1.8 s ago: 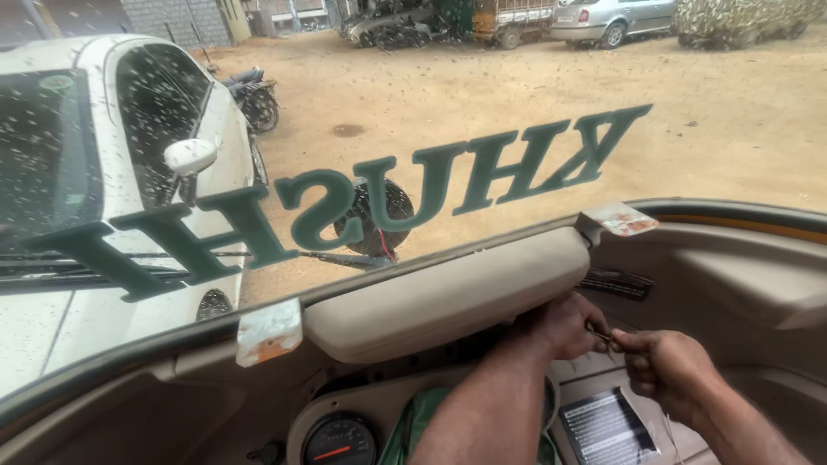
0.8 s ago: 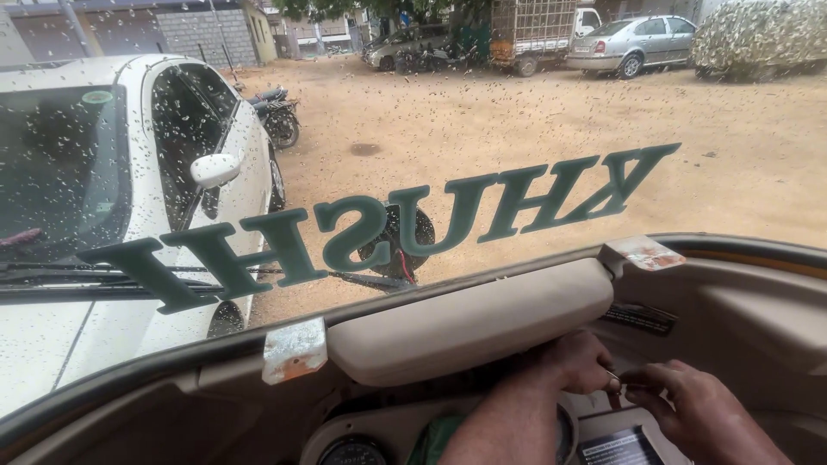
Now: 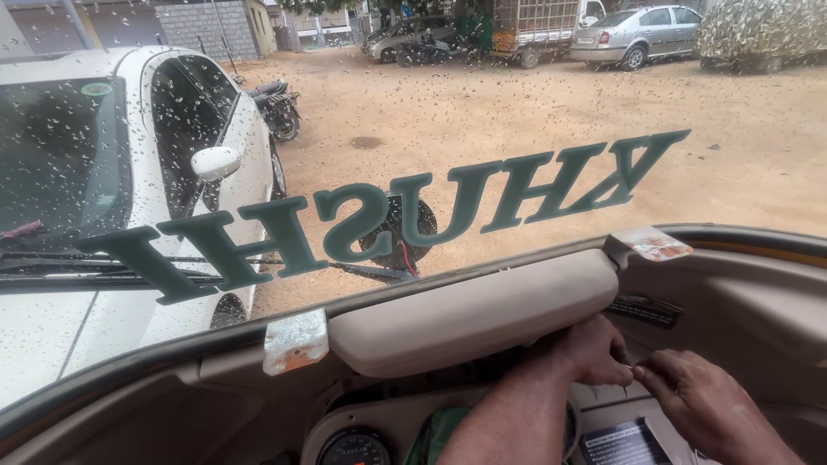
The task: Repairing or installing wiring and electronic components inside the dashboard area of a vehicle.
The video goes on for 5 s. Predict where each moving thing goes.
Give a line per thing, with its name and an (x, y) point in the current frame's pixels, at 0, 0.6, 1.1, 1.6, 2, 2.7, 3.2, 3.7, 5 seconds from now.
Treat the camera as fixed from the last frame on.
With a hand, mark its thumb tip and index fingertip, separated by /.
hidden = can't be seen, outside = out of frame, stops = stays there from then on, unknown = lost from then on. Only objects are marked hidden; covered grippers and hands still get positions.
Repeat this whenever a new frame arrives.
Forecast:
left hand: (627, 386)/(622, 361) (631, 383)/(627, 365) (625, 381)/(621, 359) (626, 383)/(626, 365) (629, 362)/(627, 355) (634, 376)/(628, 361) (632, 384)/(621, 362) (629, 382)/(622, 363) (616, 394)/(610, 370)
right hand: (641, 371)/(648, 367) (645, 355)/(656, 390) (639, 364)/(634, 359) (637, 351)/(644, 386) (634, 372)/(632, 359) (638, 362)/(643, 359) (626, 348)/(631, 370) (636, 354)/(633, 375) (625, 374)/(634, 378)

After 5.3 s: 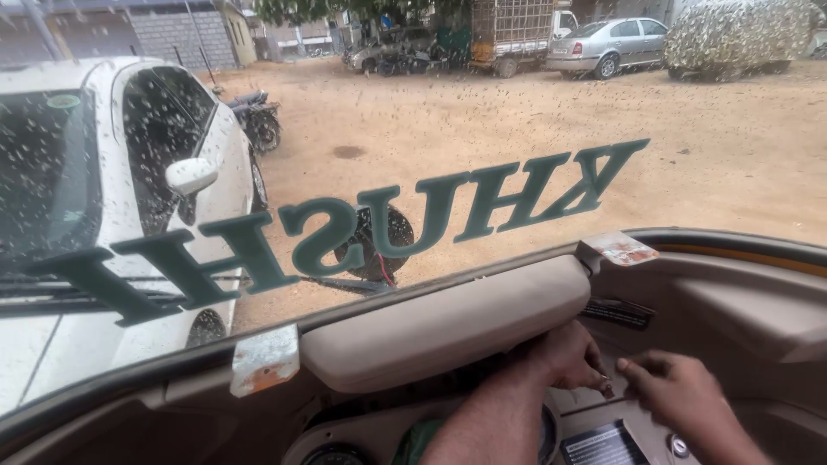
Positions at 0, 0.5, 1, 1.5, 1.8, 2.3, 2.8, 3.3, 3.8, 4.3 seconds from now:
thin wires with red connector: (606, 385) (608, 380) (608, 379) (610, 380) (604, 364) (617, 372) (617, 377) (620, 369) (610, 365) (605, 368)
left hand: (604, 392)/(596, 370) (607, 391)/(597, 364) (606, 386)/(599, 365) (610, 390)/(605, 370) (600, 374)/(598, 361) (614, 383)/(592, 369) (593, 384)/(591, 375) (605, 374)/(600, 359) (601, 378)/(574, 355) (599, 378)/(575, 356)
right hand: (624, 367)/(626, 379) (616, 374)/(619, 376) (624, 373)/(614, 368) (634, 361)/(640, 371) (602, 379)/(601, 372) (610, 374)/(611, 370) (609, 389)/(611, 374) (608, 377)/(610, 371) stops

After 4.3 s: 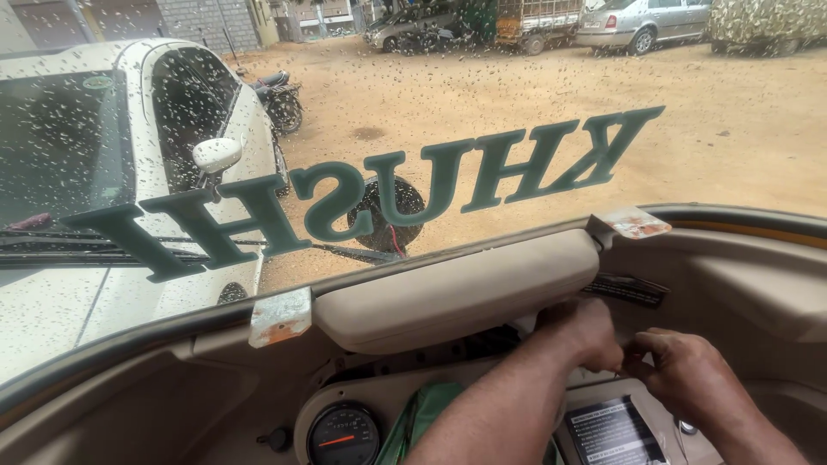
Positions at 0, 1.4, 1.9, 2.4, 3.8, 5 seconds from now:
thin wires with red connector: (628, 354) (611, 378) (614, 380) (612, 351) (606, 348) (605, 354)
left hand: (620, 364)/(596, 342) (580, 365)/(602, 359) (571, 374)/(600, 364) (574, 358)/(602, 337) (597, 353)/(591, 344) (569, 362)/(584, 341)

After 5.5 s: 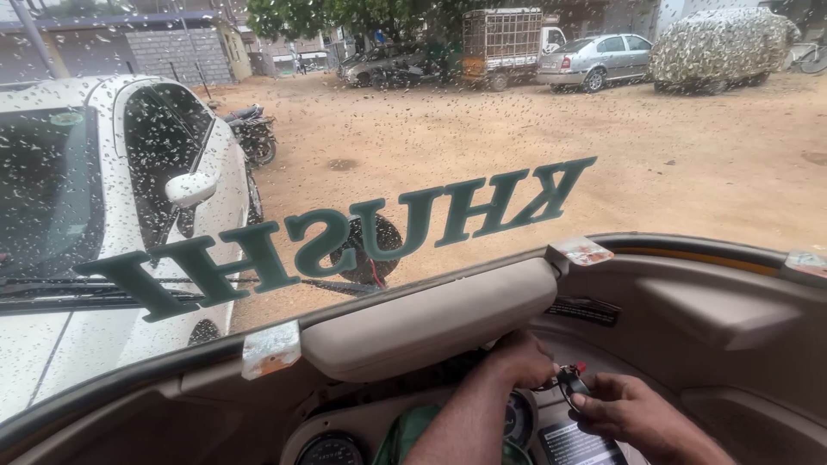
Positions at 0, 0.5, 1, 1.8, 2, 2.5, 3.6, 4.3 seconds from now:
black electrical tape roll: (576, 393) (578, 391) (588, 363) (568, 372) (567, 370) (566, 376) (566, 387) (567, 400)
left hand: (556, 373)/(552, 360) (561, 376)/(561, 370) (564, 388)/(564, 372) (559, 363)/(560, 360) (554, 357)/(555, 353) (559, 363)/(558, 358) (560, 355)/(535, 332) (555, 350)/(545, 347)
right hand: (575, 393)/(575, 399) (576, 394)/(577, 398) (606, 348)/(589, 353) (574, 380)/(572, 372) (580, 385)/(575, 369) (562, 383)/(568, 387) (568, 398)/(579, 413) (566, 414)/(572, 420)

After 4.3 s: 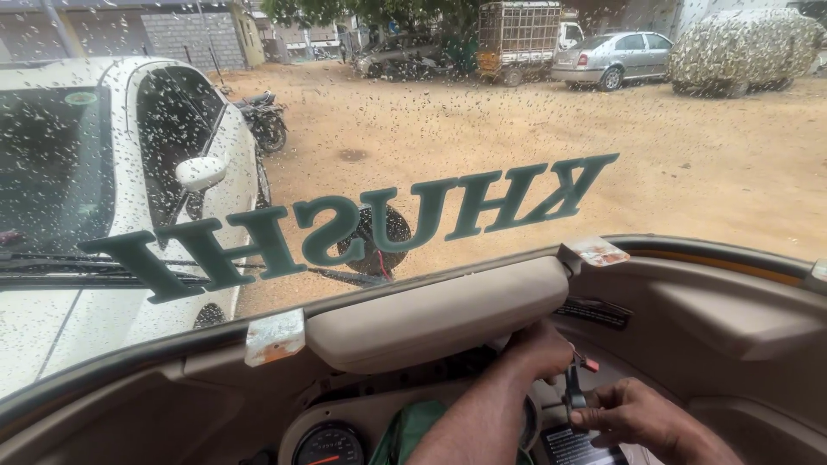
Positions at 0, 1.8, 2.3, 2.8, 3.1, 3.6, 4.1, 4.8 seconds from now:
thin wires with red connector: (585, 362) (578, 373) (592, 396) (587, 387) (579, 371) (583, 375) (586, 382) (584, 384)
black electrical tape roll: (575, 402) hidden (581, 391) (577, 388) (579, 384) hidden hidden hidden
left hand: (564, 350)/(554, 347) (569, 381)/(561, 352) (585, 426)/(586, 384) (579, 374)/(576, 376) (575, 370)/(571, 371) (574, 369)/(557, 364) (579, 370)/(579, 374) (575, 369)/(576, 379)

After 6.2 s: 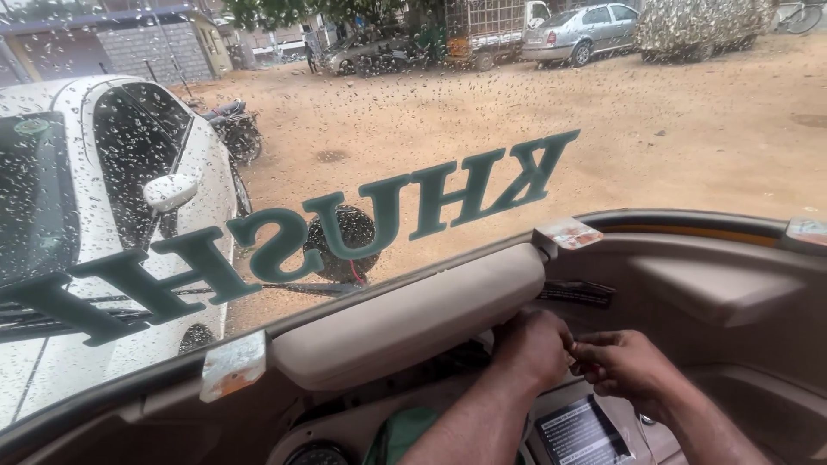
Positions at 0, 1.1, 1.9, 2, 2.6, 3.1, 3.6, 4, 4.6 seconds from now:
left hand: (568, 357)/(569, 348) (563, 360)/(560, 351) (567, 355)/(577, 349) (566, 356)/(576, 355) (571, 340)/(562, 337) (567, 338)/(561, 337) (565, 334)/(561, 335) (566, 342)/(559, 342) (548, 384)/(549, 371)

